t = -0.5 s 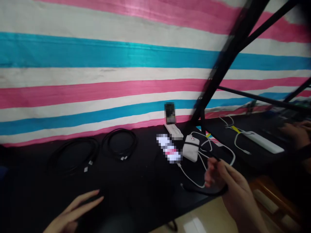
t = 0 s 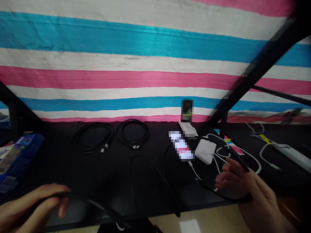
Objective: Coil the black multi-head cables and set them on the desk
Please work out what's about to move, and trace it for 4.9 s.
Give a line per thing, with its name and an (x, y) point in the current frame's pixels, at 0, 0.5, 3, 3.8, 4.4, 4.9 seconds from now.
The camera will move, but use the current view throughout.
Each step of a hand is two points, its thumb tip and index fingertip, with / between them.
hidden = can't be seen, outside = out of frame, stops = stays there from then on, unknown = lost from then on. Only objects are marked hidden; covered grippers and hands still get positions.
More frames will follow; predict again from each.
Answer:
black multi-head cable: (155, 191) (148, 193) (132, 131) (132, 135) stops
right hand: (242, 170)/(228, 162) (206, 179)/(189, 165) (140, 134)/(139, 133) (143, 135)/(146, 130) (144, 135)/(148, 129) (149, 136)/(150, 130)

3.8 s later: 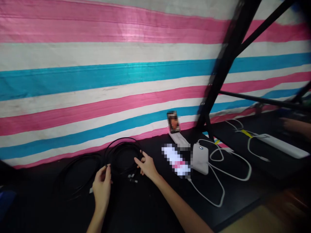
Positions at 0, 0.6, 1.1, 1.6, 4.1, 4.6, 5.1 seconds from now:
large black cable coil: (79, 175) (79, 175) (79, 175) (79, 175) hidden (123, 184) (110, 178)
black multi-head cable: (123, 162) (124, 161) (124, 162) (128, 159) stops
right hand: (135, 158)/(139, 151) (137, 158)/(140, 150) (143, 157)/(143, 149) (145, 152)/(145, 149) (151, 152)/(147, 155) (143, 184)/(143, 175) (136, 153)/(128, 157)

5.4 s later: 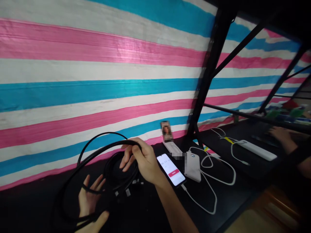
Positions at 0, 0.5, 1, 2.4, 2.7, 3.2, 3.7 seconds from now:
large black cable coil: (97, 178) (119, 142) (120, 144) (87, 159) (109, 153) (111, 156) (105, 162)
left hand: (91, 177)/(93, 168) (109, 156)/(118, 149) (99, 149)/(102, 135) (81, 147)/(92, 144) (87, 188)/(89, 164) (93, 167)/(94, 154) unknown
right hand: (133, 143)/(122, 146) (145, 127)/(137, 129) (140, 127)/(135, 129) (107, 154)/(103, 159) (132, 141)/(120, 153) (123, 142)/(113, 155) (131, 145)/(121, 157)

